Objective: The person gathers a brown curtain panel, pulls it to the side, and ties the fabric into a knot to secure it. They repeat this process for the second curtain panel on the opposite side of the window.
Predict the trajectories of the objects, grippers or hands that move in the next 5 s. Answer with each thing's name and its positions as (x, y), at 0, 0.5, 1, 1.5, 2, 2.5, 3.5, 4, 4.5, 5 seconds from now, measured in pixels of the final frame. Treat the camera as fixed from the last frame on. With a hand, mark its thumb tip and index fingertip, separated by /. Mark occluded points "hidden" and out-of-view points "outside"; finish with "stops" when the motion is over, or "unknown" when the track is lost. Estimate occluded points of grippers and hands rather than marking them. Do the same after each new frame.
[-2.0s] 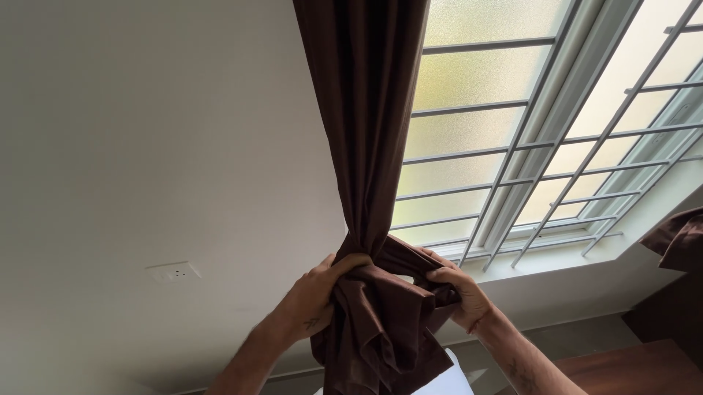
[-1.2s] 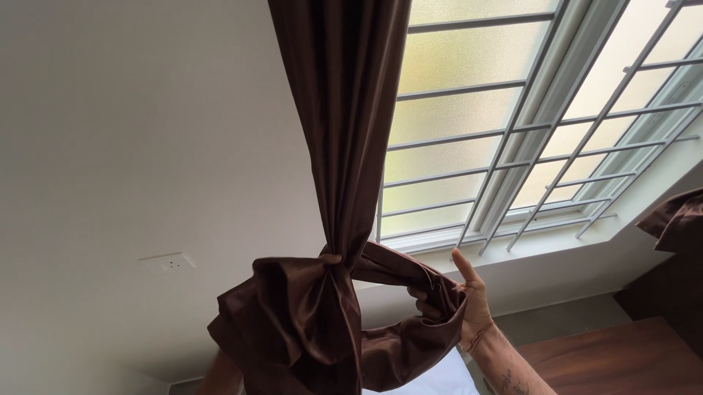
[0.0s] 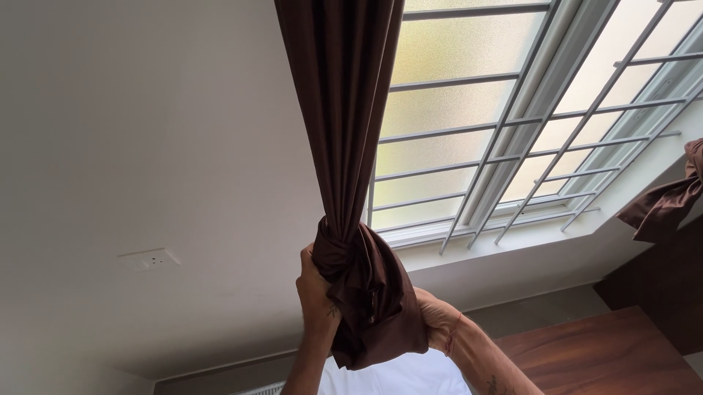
brown curtain panel: (343, 132) (342, 136) (345, 129) (364, 137) (342, 136) (337, 143) (364, 143) (354, 142) (354, 143) (354, 137)
left hand: (356, 262)/(328, 244) (348, 283)/(342, 282) (337, 303)/(336, 284) (337, 303)/(324, 273) (323, 303)/(319, 294) (314, 289)/(321, 293) (332, 299)/(325, 275) (334, 286)/(329, 275) (341, 276)/(338, 261) (327, 257)/(334, 247)
right hand: (388, 294)/(375, 295) (375, 278)/(372, 276) (376, 267)/(376, 265) (392, 297)/(395, 299) (399, 297)/(400, 297) (374, 311)/(366, 269) (377, 320)/(384, 307) (374, 304)/(376, 283) (379, 304)/(375, 293) (344, 307)/(349, 260)

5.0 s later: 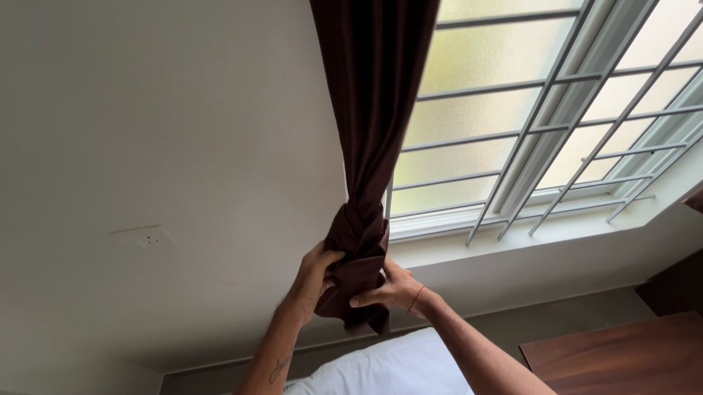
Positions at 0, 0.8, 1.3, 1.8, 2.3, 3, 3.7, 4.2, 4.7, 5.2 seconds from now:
brown curtain panel: (371, 110) (367, 109) (378, 69) (381, 28) outside outside outside outside outside outside
left hand: (338, 250)/(346, 239) (363, 271)/(355, 273) (385, 78)/(341, 51) outside/(312, 23) outside outside outside (388, 48)/(374, 59) (406, 53)/(385, 78) outside
right hand: (357, 308)/(363, 254) (388, 319)/(393, 271) (403, 112)/(431, 66) (444, 68)/(437, 91) outside outside outside outside outside unknown

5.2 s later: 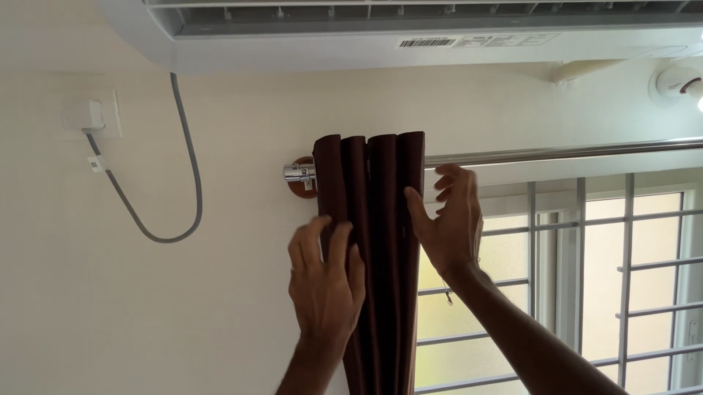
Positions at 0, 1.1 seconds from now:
brown curtain panel: (379, 296) (411, 296)
left hand: (360, 250)/(350, 228) (392, 205)/(381, 216)
right hand: (409, 191)/(437, 170) (481, 187)/(492, 193)

